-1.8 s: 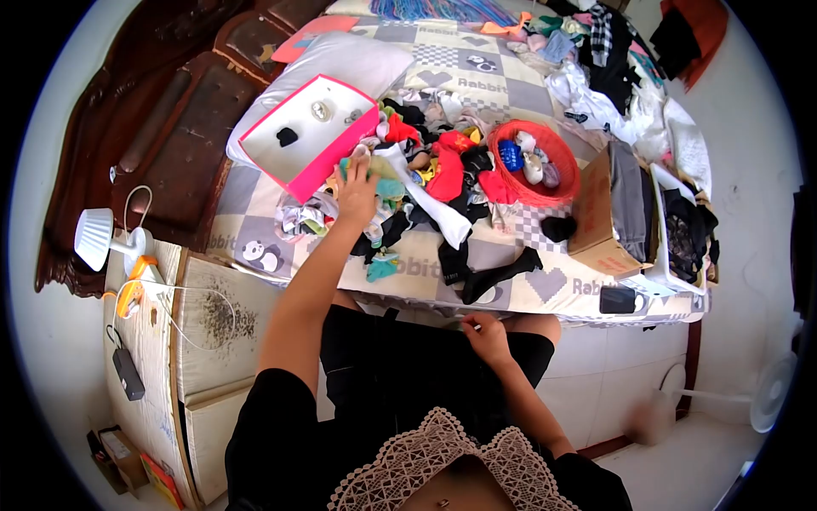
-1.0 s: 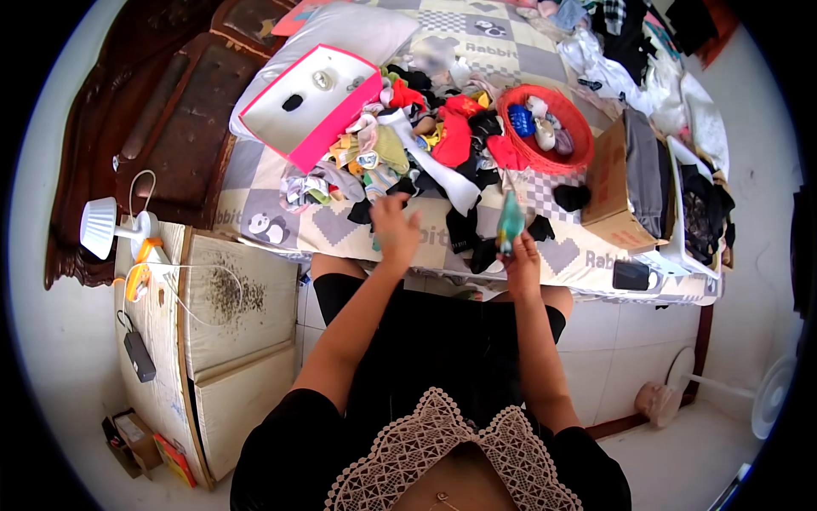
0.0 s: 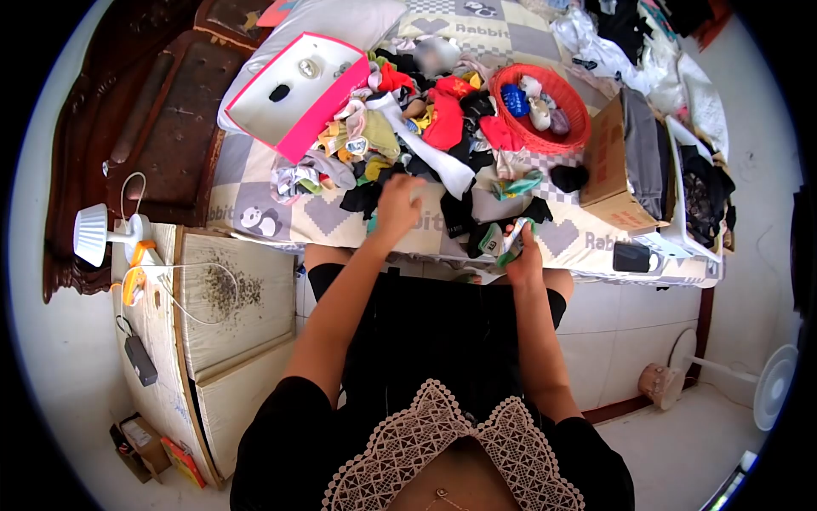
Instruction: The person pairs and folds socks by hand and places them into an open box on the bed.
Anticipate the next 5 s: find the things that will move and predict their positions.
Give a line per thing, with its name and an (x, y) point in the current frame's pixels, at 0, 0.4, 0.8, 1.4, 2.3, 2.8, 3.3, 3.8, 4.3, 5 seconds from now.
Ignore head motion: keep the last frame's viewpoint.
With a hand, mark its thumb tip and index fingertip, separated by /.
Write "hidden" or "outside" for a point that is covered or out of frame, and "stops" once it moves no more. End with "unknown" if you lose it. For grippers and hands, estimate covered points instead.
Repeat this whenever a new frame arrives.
green and white striped sock: (502, 241) (498, 258) (473, 267) (483, 262) (501, 263) (469, 251) (437, 216) (437, 213) stops
green and white striped sock: hidden hidden (471, 187) (468, 216) (474, 228) (446, 228) (429, 210) (429, 210) (430, 210) (401, 212)
rolled black sock pair: (280, 92) (280, 92) (280, 92) (280, 92) (280, 92) (280, 92) (280, 92) (288, 93) (309, 102) (298, 104)
left hand: (421, 199)/(422, 183) (407, 158)/(405, 152) (449, 178)/(452, 175) (444, 214)/(436, 206) (424, 224)/(428, 217) (395, 202)/(397, 196) (308, 116)/(311, 111) (284, 97)/(284, 86) (324, 84)/(325, 75) (401, 208)/(390, 189)
right hand: (528, 224)/(515, 222) (520, 239)/(508, 238) (491, 230)/(477, 226) (512, 208)/(493, 211) (532, 212)/(514, 214) (478, 195)/(465, 202) (432, 187)/(438, 194) (434, 187)/(437, 198) (434, 188)/(436, 198) (426, 190)/(427, 205)

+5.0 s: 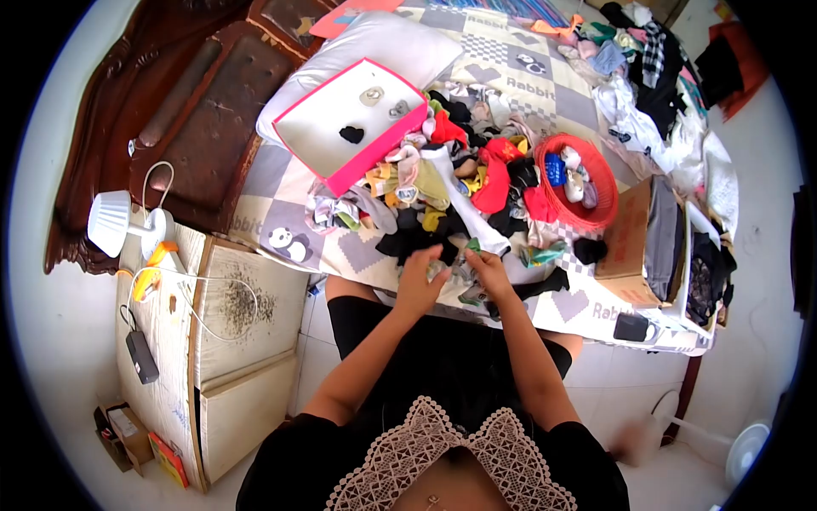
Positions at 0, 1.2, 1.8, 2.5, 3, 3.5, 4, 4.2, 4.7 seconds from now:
green and white striped sock: (472, 271) (508, 298) (514, 306) (494, 300) (496, 294) (480, 313) (489, 288) (483, 286) (489, 288)
green and white striped sock: (443, 271) (482, 285) (492, 290) (490, 300) (493, 294) (478, 313) (486, 288) (480, 286) (487, 288)
left hand: (447, 270)/(439, 250) (481, 277)/(485, 267) (492, 280)/(488, 283) (485, 269)/(492, 275) (488, 288)/(491, 282) (470, 267)/(496, 282) (481, 294)/(494, 282) (485, 294)/(494, 282) (487, 297)/(496, 282)
right hand: (467, 252)/(464, 265) (512, 290)/(513, 282) (520, 285)/(515, 277) (499, 288)/(496, 284) (496, 295)/(504, 278) (496, 322)/(491, 316) (496, 294)/(506, 290) (497, 310)/(509, 285) (499, 309)/(507, 300)

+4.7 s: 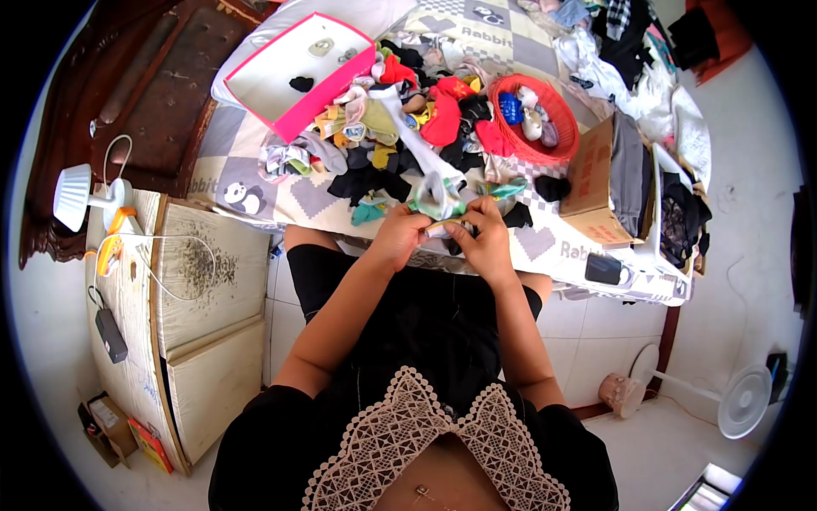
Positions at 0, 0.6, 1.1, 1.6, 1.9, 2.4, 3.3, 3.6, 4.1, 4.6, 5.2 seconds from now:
green and white striped sock: (438, 208) (445, 220) (455, 215) (461, 219) (458, 225) (452, 218) (449, 232) (456, 243) (437, 231) (461, 227) hidden
green and white striped sock: (435, 208) (444, 220) (453, 215) (461, 219) (458, 225) (452, 218) (449, 232) (456, 243) (437, 231) (461, 227) hidden
left hand: (436, 217)/(446, 203) (446, 223)/(453, 211) (453, 230)/(454, 215) (443, 224)/(454, 211) (449, 226)/(449, 214) (444, 214)/(440, 211) (429, 231)/(436, 221) (435, 236)/(448, 233) (428, 216)/(439, 210) (432, 230)/(433, 223) (372, 221)/(372, 209)
right hand: (450, 231)/(458, 220) (455, 227)/(458, 219) (468, 215)/(470, 218) (473, 209)/(468, 201) (465, 220)/(467, 204) (448, 228)/(461, 200) (474, 227)/(469, 225) (464, 223)/(458, 223) (455, 229)/(456, 228) (458, 224)/(457, 222) (483, 218)/(486, 204)

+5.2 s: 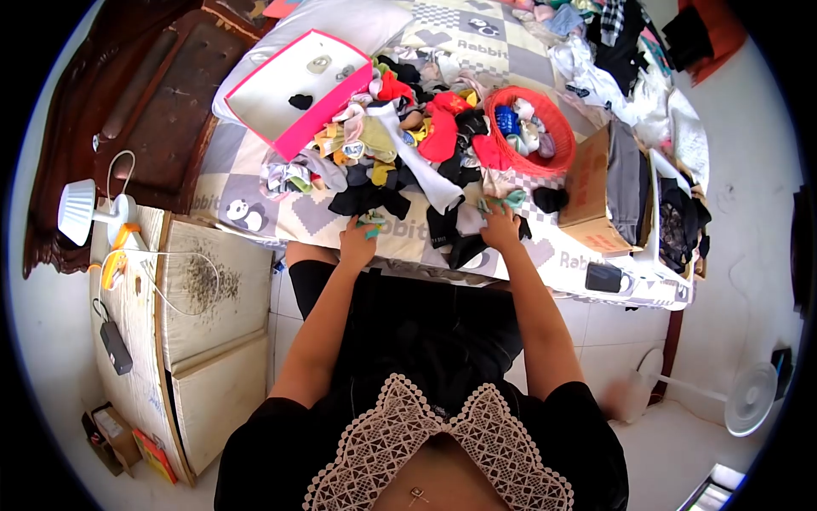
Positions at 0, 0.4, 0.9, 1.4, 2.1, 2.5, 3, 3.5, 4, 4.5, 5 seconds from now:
teal sock with yellow label: (371, 231) (405, 217) (451, 238) (452, 254) (454, 233) (438, 240) (432, 208) (425, 211) (428, 253) (450, 244) (453, 256)
teal sock with yellow label: (508, 201) (489, 217) (460, 258) (453, 274) (465, 278) (454, 289) (469, 260) (466, 231) (450, 242) (459, 248) (457, 253)
left hand: (372, 237)/(372, 225) (393, 216)/(396, 209) (436, 235)/(442, 219) (448, 235)/(447, 231) (405, 204)/(415, 205) (394, 196)/(401, 203) (430, 227)/(440, 222) (431, 220)/(427, 225) (434, 222)/(431, 224) (446, 231)/(432, 231) (448, 239)/(435, 235)
right hand: (482, 232)/(485, 218) (492, 200)/(497, 206) (452, 227)/(448, 220) (452, 236)/(449, 224) (495, 228)/(487, 217) (472, 230)/(467, 226) (511, 235)/(496, 213) (508, 226)/(511, 208) (456, 234)/(462, 234) (475, 223)/(473, 236) (461, 241)/(472, 244)

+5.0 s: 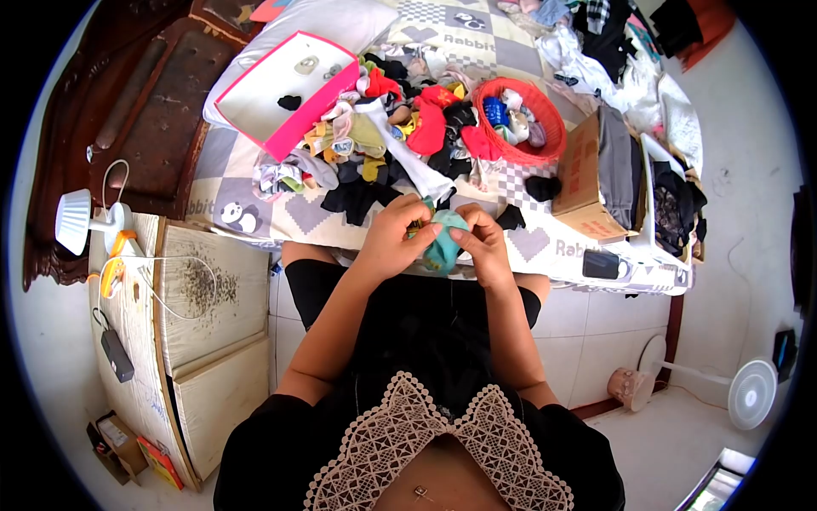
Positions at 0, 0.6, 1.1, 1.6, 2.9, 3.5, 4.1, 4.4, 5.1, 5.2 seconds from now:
teal sock with yellow label: (442, 243) (444, 205) (457, 213) (417, 217) (446, 245) (442, 239) (450, 187) (429, 226) (429, 210) (437, 215)
teal sock with yellow label: (446, 239) (439, 273) (470, 252) (479, 237) (455, 253) (451, 249) (452, 189) (432, 229) (433, 212) (440, 216)
left hand: (438, 227)/(425, 225) (427, 212)/(427, 198) (453, 227)/(455, 199) (411, 194)/(426, 183) (442, 220)/(446, 230) (450, 228)/(455, 234) (419, 211)/(426, 225) (417, 201)/(448, 207) (437, 228)/(442, 215) (441, 233)/(446, 218)
right hand: (451, 230)/(462, 232) (467, 223)/(430, 228) (470, 210)/(462, 207) (474, 219)/(478, 198) (453, 216)/(460, 204) (450, 209)/(457, 205) (452, 217)/(458, 204) (447, 258)/(438, 247) (458, 218)/(469, 216) (454, 215)/(470, 205)

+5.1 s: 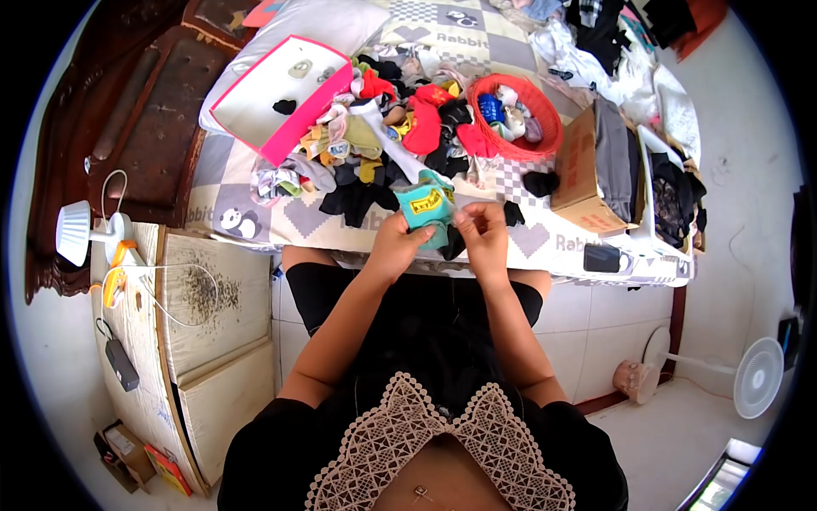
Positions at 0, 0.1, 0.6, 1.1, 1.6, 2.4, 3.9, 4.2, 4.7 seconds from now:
teal sock with yellow label: (426, 210) (435, 214) (450, 216) (428, 232) (439, 220) (440, 214) (432, 228) (428, 221) (255, 94)
teal sock with yellow label: (430, 212) (437, 216) (452, 219) (431, 233) (442, 220) (441, 214) (432, 228) (428, 221) (255, 94)
left hand: (435, 227)/(439, 214) (439, 232)/(444, 217) (451, 241)/(456, 212) (425, 225)/(431, 211) (432, 225)/(428, 210) (444, 230)/(436, 217) (424, 243)/(430, 221) (422, 231)/(430, 222) (264, 118)/(267, 118)
right hand: (455, 217)/(466, 214) (451, 214)/(467, 203) (466, 193)/(471, 201) (426, 242)/(427, 226) (446, 227)/(448, 223) (446, 217)/(451, 221) (445, 215)/(438, 225) (428, 228)/(435, 221) (444, 249)/(438, 246)

